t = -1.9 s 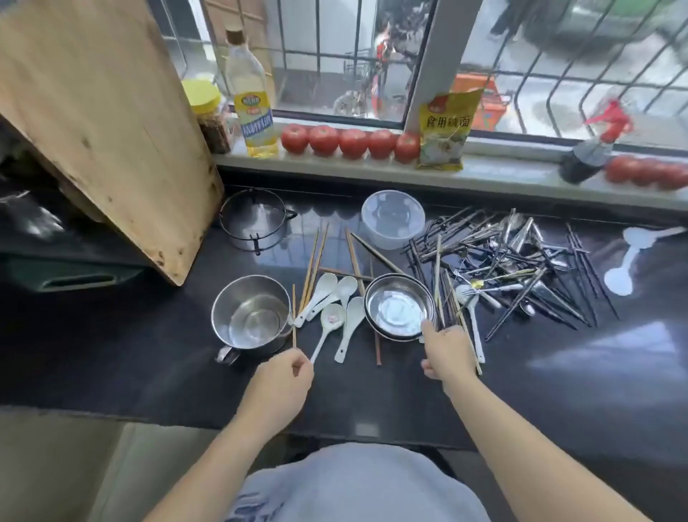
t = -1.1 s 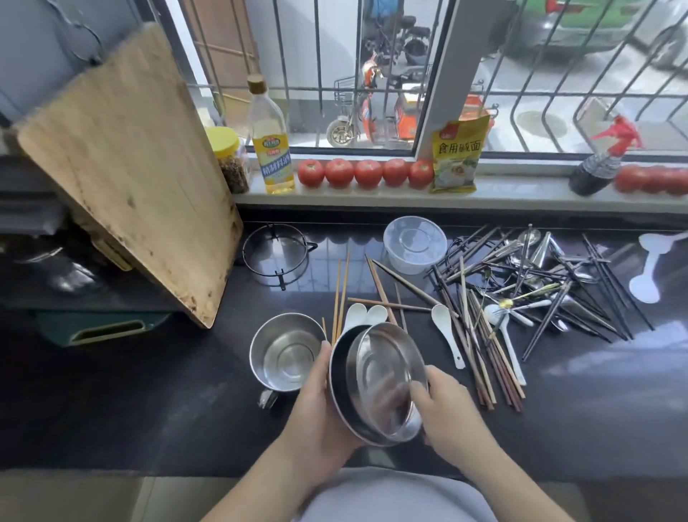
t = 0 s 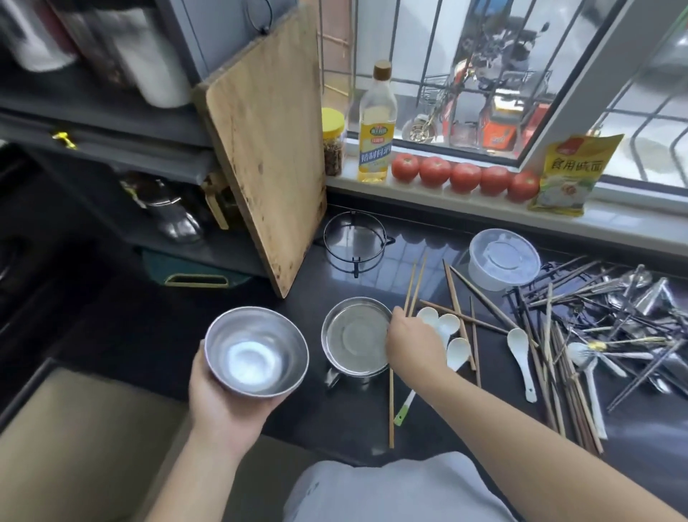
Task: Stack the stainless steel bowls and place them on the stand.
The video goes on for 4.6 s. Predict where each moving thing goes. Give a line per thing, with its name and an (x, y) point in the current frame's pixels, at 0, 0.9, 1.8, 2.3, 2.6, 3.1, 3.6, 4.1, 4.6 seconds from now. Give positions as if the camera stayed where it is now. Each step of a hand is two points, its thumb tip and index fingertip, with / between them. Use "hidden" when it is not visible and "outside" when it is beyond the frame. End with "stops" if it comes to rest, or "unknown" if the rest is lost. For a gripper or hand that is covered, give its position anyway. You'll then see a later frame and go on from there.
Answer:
stainless steel bowl: (256, 352) (395, 344) (361, 340) (359, 342) (389, 333) stops
steel pot with handle: (355, 350) (355, 350) (355, 350) (354, 360) (391, 351) (373, 364) stops
black wire ring stand: hidden hidden hidden hidden hidden hidden (628, 295) (666, 266) (420, 356)
left hand: (223, 333)/(255, 320) (390, 352)/(376, 306) (342, 333)/(319, 330) (328, 372)/(333, 382) (368, 342)/(379, 327) (496, 363)/(513, 357) (498, 368)/(515, 366) (496, 374)/(515, 375) (411, 337)/(420, 312)
right hand: (411, 339)/(400, 328) (425, 338)/(405, 330) (381, 331)/(393, 316) (476, 334)/(468, 335) (581, 335)/(565, 323) (582, 320)/(572, 313) (678, 295)/(658, 283) outside (459, 378)/(445, 370)

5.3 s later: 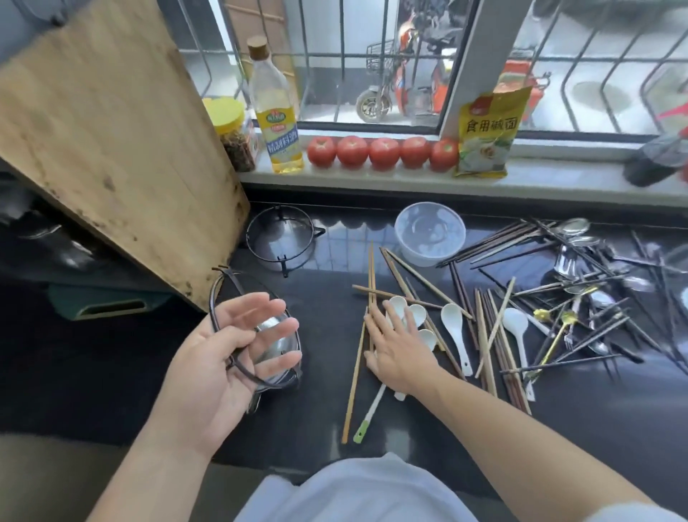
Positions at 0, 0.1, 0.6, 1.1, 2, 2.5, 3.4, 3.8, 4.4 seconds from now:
black wire ring stand: (254, 328) (274, 322) (310, 312) (347, 314) (376, 344) (382, 340) (421, 355) (437, 359) (454, 359)
round clear plastic container: (429, 232) (429, 232) (429, 232) (429, 232) (420, 215) (380, 267) stops
white spoon with green tip: (378, 398) (403, 395) (447, 382) (481, 400) (540, 396) (540, 396) (510, 432) (554, 417) (577, 403)
bunch of white spoons and wooden chopsticks: (406, 321) (436, 325) (455, 336) (482, 329) (546, 329) (511, 334) (542, 332) (548, 315) (543, 309)
left hand: (252, 333)/(268, 302) (271, 329)/(287, 297) (306, 314)/(326, 286) (344, 311)/(363, 287) (375, 343)/(387, 314) (384, 335)/(395, 310) (420, 345)/(435, 322) (436, 349)/(450, 327) (454, 350)/(472, 329)
right hand: (368, 348)/(370, 313) (398, 348)/(399, 315) (342, 353)/(337, 322) (433, 340)/(431, 315) (450, 224)/(446, 235) (469, 285)/(466, 261) (492, 405)/(476, 368) (544, 380)/(527, 347) (605, 437)/(646, 420)

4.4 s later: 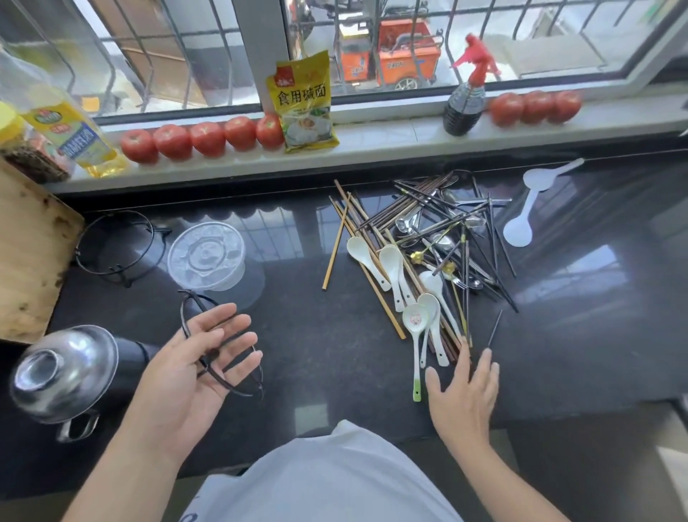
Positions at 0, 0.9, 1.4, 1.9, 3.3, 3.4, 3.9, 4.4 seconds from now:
black wire ring stand: (116, 245) (116, 245) (116, 245) (122, 243) (64, 239) (71, 238) (94, 265) (112, 256)
black wire ring stand: (220, 343) outside (60, 240) (178, 218) (86, 219) (92, 219) (127, 228) (149, 205)
left hand: (223, 334)/(237, 310) outside/(17, 344) (58, 260)/(60, 243) (118, 287)/(111, 279) (69, 243)/(72, 256) (78, 244)/(82, 259) (94, 312)/(96, 305) (87, 306)/(119, 295)
right hand: (431, 372)/(465, 349) (117, 298)/(103, 302) (145, 233)/(153, 229) (216, 198)/(222, 197) (146, 202)/(155, 220) (129, 217)/(146, 229) (181, 220)/(199, 217) (207, 188)/(196, 186)

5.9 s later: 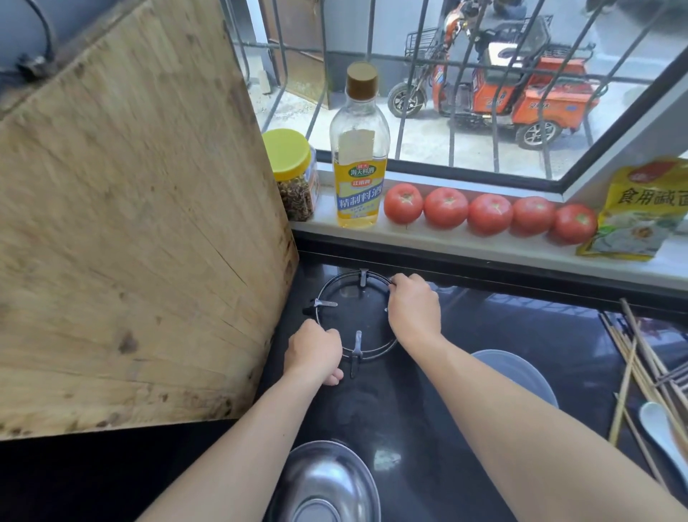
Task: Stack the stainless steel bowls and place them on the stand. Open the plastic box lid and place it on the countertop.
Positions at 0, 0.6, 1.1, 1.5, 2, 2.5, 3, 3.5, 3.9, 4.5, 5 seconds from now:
stainless steel bowl: (325, 491) (325, 491) (325, 491) (325, 491) (326, 501) (345, 284) (343, 279) (343, 279) (343, 279) (343, 279) hidden
steel pot with handle: hidden hidden hidden hidden outside (345, 325) (344, 318) (344, 318) (344, 318) (344, 318) hidden
round clear plastic container: (516, 379) (516, 379) (516, 379) (516, 379) (516, 379) (516, 379) (516, 379) (442, 302) (429, 293) stops
left hand: (324, 333)/(327, 340) (331, 339)/(323, 341) (312, 335)/(321, 326) (314, 332)/(305, 325) outside (309, 311)/(328, 290) (347, 364)/(314, 339) (335, 364)/(331, 336) (326, 388)/(314, 361) outside outside
right hand: (400, 287)/(397, 292) (396, 321)/(402, 301) (386, 305)/(388, 299) (382, 305)/(388, 295) (369, 520)/outside (375, 285)/(373, 292) (565, 438)/(586, 429) (464, 337)/(460, 320) (471, 375)/(476, 365) outside outside

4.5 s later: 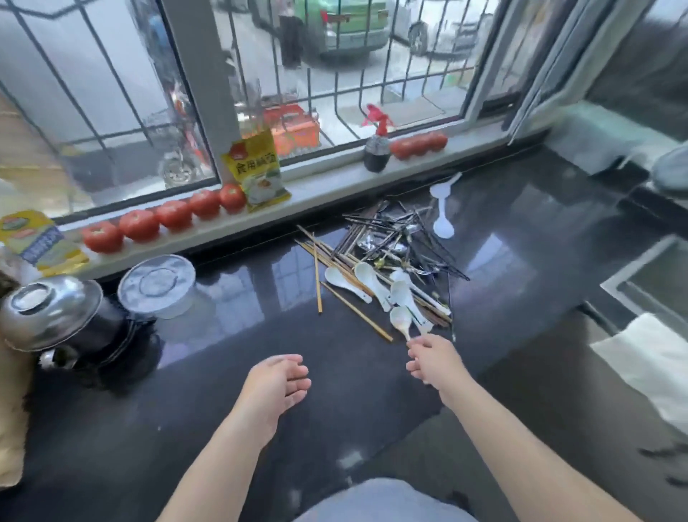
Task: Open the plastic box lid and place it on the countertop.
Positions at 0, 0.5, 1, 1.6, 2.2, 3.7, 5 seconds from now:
green plastic box lid: (602, 121) (602, 121) (602, 121) hidden hidden (632, 119) (441, 265)
clear rectangular plastic box: (586, 145) (586, 145) (586, 145) hidden hidden (601, 150) (437, 303)
white rice paddle: (443, 187) (443, 187) (443, 187) (444, 185) (454, 271) hidden (457, 269)
white spoon with green tip: (403, 326) (421, 333) stops
bunch of white spoons and wooden chopsticks: (360, 282) (360, 282) (360, 282) (367, 287) (379, 281) hidden (375, 280)
left hand: (288, 371)/(300, 364) (453, 347)/(428, 343) (346, 287)/(317, 287) (376, 271)/(344, 273) (407, 288)/(398, 292) (548, 172)/(553, 172) (407, 308)/(403, 317)
right hand: (416, 347)/(408, 348) (515, 370)/(507, 367) (479, 257)/(468, 252) (447, 194)/(439, 179) (462, 273)/(462, 264) (632, 150)/(625, 154) (487, 227)/(489, 226)

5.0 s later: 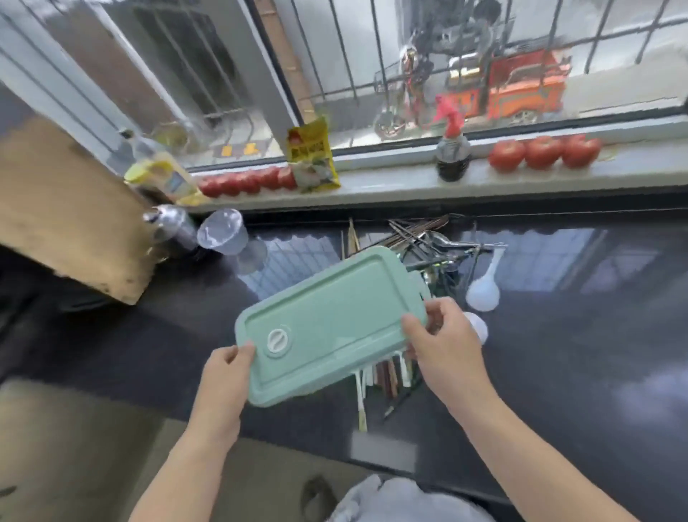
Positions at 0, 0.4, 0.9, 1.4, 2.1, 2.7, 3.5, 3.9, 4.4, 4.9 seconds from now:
green plastic box lid: (331, 325) (155, 333) (111, 318) (110, 320) (163, 315) (187, 322) (142, 331) (98, 286) (94, 316) (109, 324)
clear rectangular plastic box: (339, 361) (175, 354) (123, 335) (121, 339) (179, 334) (197, 342) (191, 360) (130, 311) (97, 306) (88, 307)
left hand: (251, 343)/(256, 349) (143, 375)/(126, 356) (139, 356)/(139, 350) (136, 358)/(139, 349) (169, 348)/(174, 327) (174, 357)/(181, 336) (158, 342)/(176, 344) (149, 315)/(148, 325) (115, 319)/(121, 326) (114, 322)/(137, 320)
right hand: (406, 313)/(413, 313) (215, 286)/(220, 277) (181, 336)/(191, 340) (185, 341)/(180, 348) (182, 354)/(211, 327) (217, 337)/(234, 336) (199, 338)/(205, 342) (171, 302)/(169, 300) (201, 355)/(204, 355) (205, 376)/(228, 359)

